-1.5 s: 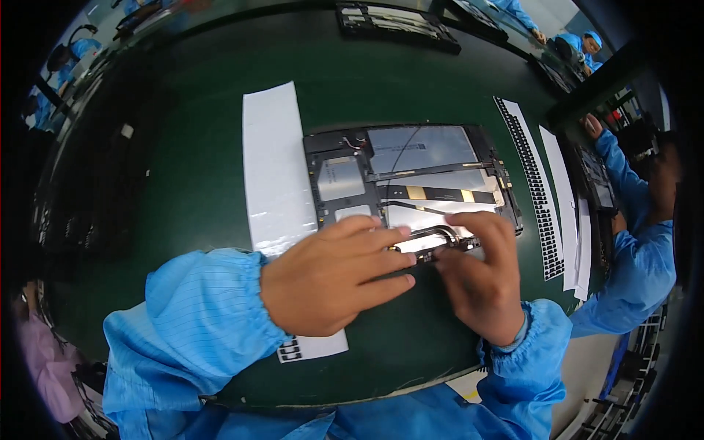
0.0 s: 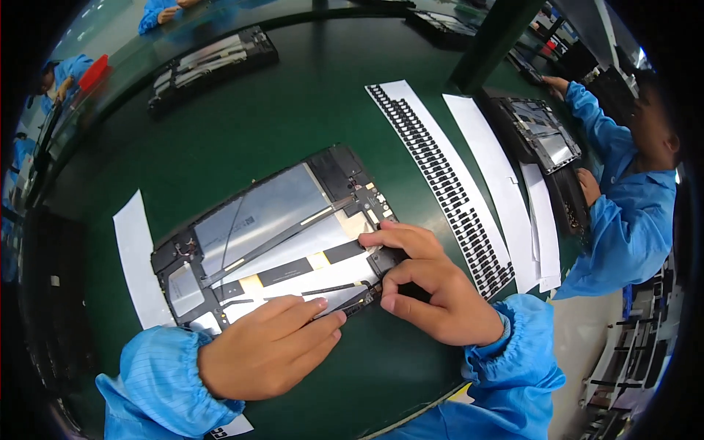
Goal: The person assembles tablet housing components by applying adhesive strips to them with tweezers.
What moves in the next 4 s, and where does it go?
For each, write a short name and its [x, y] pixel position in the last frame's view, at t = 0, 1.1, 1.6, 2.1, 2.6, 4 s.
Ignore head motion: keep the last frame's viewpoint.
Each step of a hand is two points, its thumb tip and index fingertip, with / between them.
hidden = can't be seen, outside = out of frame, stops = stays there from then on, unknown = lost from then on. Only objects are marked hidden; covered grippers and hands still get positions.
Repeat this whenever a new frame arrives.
black tablet housing: [275, 251] [286, 247] [287, 245] [285, 248] [278, 267] [26, 305]
white backing sheet with a few black adhesive strips: [141, 269] [141, 269] [141, 269] [141, 269] [180, 311] [247, 251]
left hand: [313, 352]/[335, 334] [324, 349]/[344, 334] [322, 350]/[345, 340] [323, 349]/[356, 337] [230, 393]/[172, 332] unknown
right hand: [387, 305]/[388, 303] [396, 308]/[396, 298] [391, 310]/[389, 301] [389, 298]/[389, 294] [389, 267]/[411, 196] [44, 173]/[60, 144]

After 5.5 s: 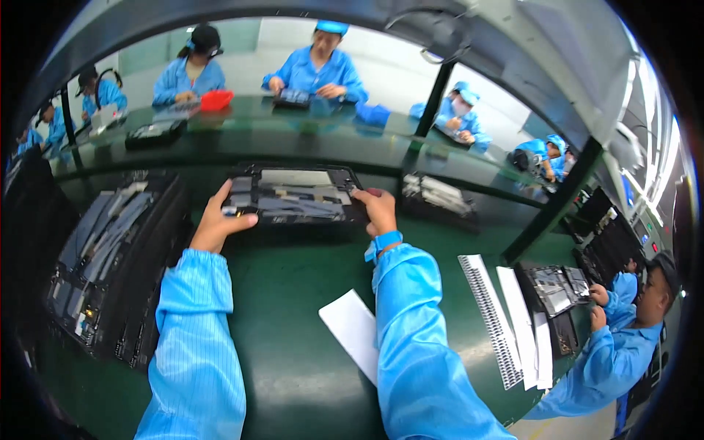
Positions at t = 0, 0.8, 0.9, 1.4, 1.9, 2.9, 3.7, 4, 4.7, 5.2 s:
black tablet housing: [295, 196] [463, 256] [487, 282] [462, 304] [428, 382] [412, 374] [412, 374] [402, 383] [402, 385] [406, 386]
white backing sheet with a few black adhesive strips: [354, 335] [419, 405] [395, 387] [341, 382] [317, 378] stops
left hand: [254, 214]/[236, 180] [372, 410]/[384, 372] [332, 376]/[337, 348] [334, 424]/[353, 399] [308, 417]/[320, 401] outside outside outside outside outside
right hand: [353, 187]/[366, 187] [550, 285]/[543, 274] [569, 303]/[562, 290] [549, 319]/[542, 302] [506, 361]/[507, 351] unknown

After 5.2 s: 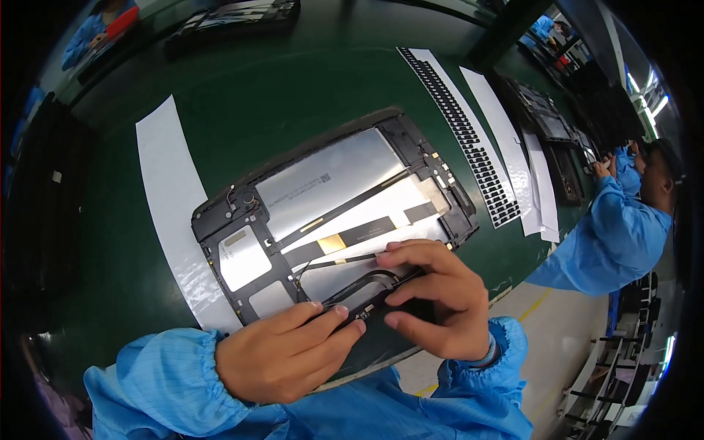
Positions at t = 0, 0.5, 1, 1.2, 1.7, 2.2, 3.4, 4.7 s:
black tablet housing: [336, 222] [326, 229] [302, 237] [302, 237] [308, 233] [321, 236] stops
black tablet housing: [233, 22] [233, 22] [233, 22] [233, 22] [233, 22] [233, 22] [233, 22] [127, 66]
white backing sheet with a few black adhesive strips: [178, 220] [178, 220] [186, 228] [182, 232] [168, 235] [163, 235] [136, 244] [183, 214]
left hand: [330, 355]/[341, 342] [331, 355]/[349, 343] [220, 324]/[222, 294] [219, 323]/[219, 296] [186, 348]/[198, 323] [200, 341]/[212, 329] [208, 365]/[206, 344] [136, 80]/[110, 94]
right hand: [390, 319]/[394, 307] [384, 319]/[382, 311] [262, 342]/[252, 332] [244, 342]/[243, 332] [377, 321]/[384, 312] [229, 354]/[227, 344] [223, 374]/[220, 355] [153, 65]/[169, 59]

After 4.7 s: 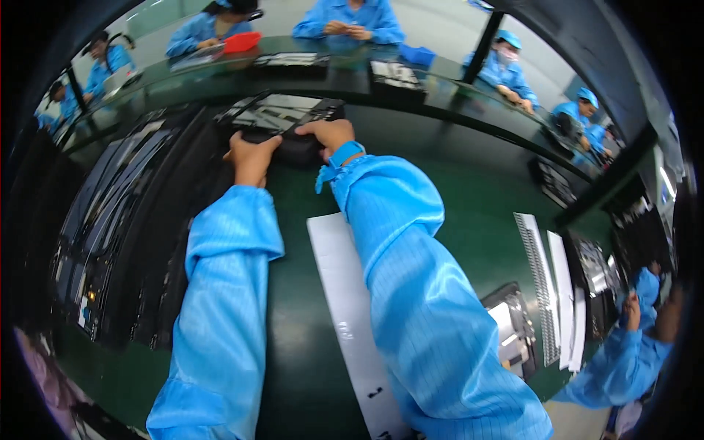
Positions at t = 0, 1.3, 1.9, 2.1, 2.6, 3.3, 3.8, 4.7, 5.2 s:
black tablet housing: [508, 330] [508, 330] [508, 330] [508, 330] [457, 344] [455, 350] [460, 349] [454, 356] [470, 332]
black tablet housing: [280, 117] [407, 239] stops
left hand: [287, 138]/[246, 131] [366, 436]/[386, 430] [350, 437]/[378, 427] [341, 438]/[372, 431] [461, 427]/[487, 412] [467, 426]/[484, 411] [474, 425]/[490, 408] outside outside/[435, 414]
right hand: [306, 130]/[320, 130] outside outside [523, 430]/[525, 429] [529, 392]/[532, 390] [516, 395]/[519, 391] [516, 397]/[522, 391] [532, 370]/[542, 353] [558, 348]/[560, 329]

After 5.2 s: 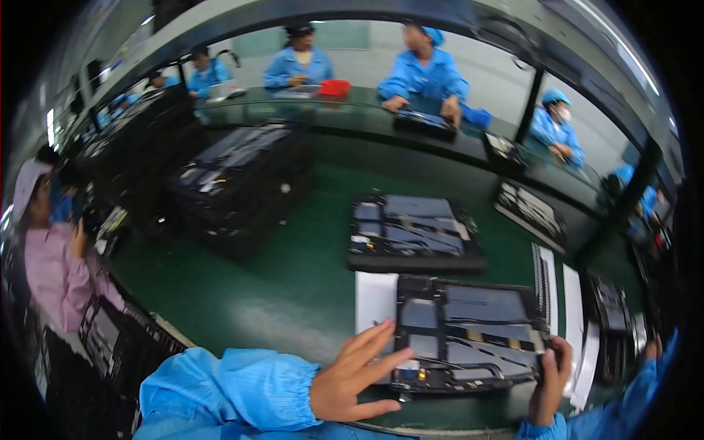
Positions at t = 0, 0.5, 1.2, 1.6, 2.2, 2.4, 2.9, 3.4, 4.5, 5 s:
black tablet housing: [468, 335] [244, 135] [229, 154] [228, 149] [234, 152] stops
black tablet housing: [414, 229] [414, 229] [414, 229] [414, 229] [414, 229] [414, 229] [414, 229] [414, 229] [414, 229] [402, 253]
small black adhesive strip: [368, 326] [368, 326] [368, 326] [368, 326] [368, 326] [368, 326] [377, 322] [381, 338] hidden hidden
left hand: [393, 405]/[407, 351] [197, 218]/[172, 183] [204, 198]/[189, 166] [239, 181]/[246, 148] [206, 167]/[211, 142] [316, 311]/[317, 291] [368, 327]/[372, 321] [369, 339]/[378, 333] [385, 317]/[391, 290] [347, 251]/[336, 208]
right hand: [549, 350]/[553, 335] [355, 87]/[364, 97] [294, 123]/[305, 119] [282, 130]/[301, 121] [441, 169]/[434, 156] [431, 339]/[428, 325] [385, 340]/[388, 330] [378, 345]/[387, 337] [429, 303]/[430, 300] [481, 270]/[478, 273]

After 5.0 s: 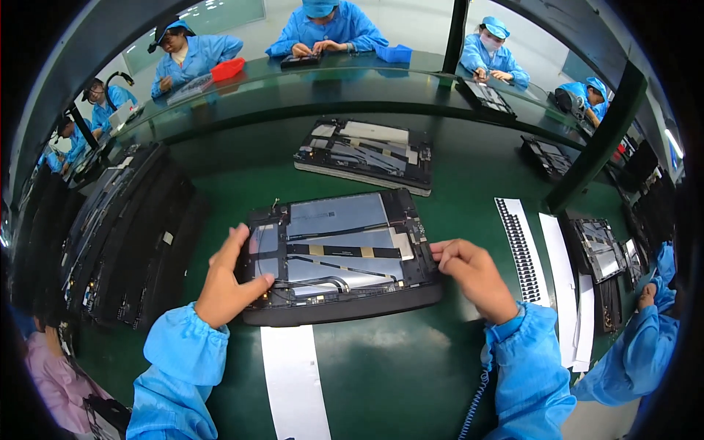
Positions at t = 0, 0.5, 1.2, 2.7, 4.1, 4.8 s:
black tablet housing: [339, 251] [340, 256] [427, 351] [412, 360] [424, 353] [424, 353]
black tablet housing: [365, 153] [348, 143] [343, 242] stops
white backing sheet with a few black adhesive strips: [295, 390] [295, 390] [295, 390] [295, 390] [293, 386] [295, 366]
left hand: [269, 275]/[242, 224] [308, 144]/[287, 131] outside/[349, 420] outside/[388, 439] [277, 419]/[290, 413] [265, 417]/[282, 410]
right hand: [441, 256]/[438, 259] [408, 151]/[405, 154] [533, 379]/[527, 381] [426, 435]/[433, 429] outside/[303, 439] outside

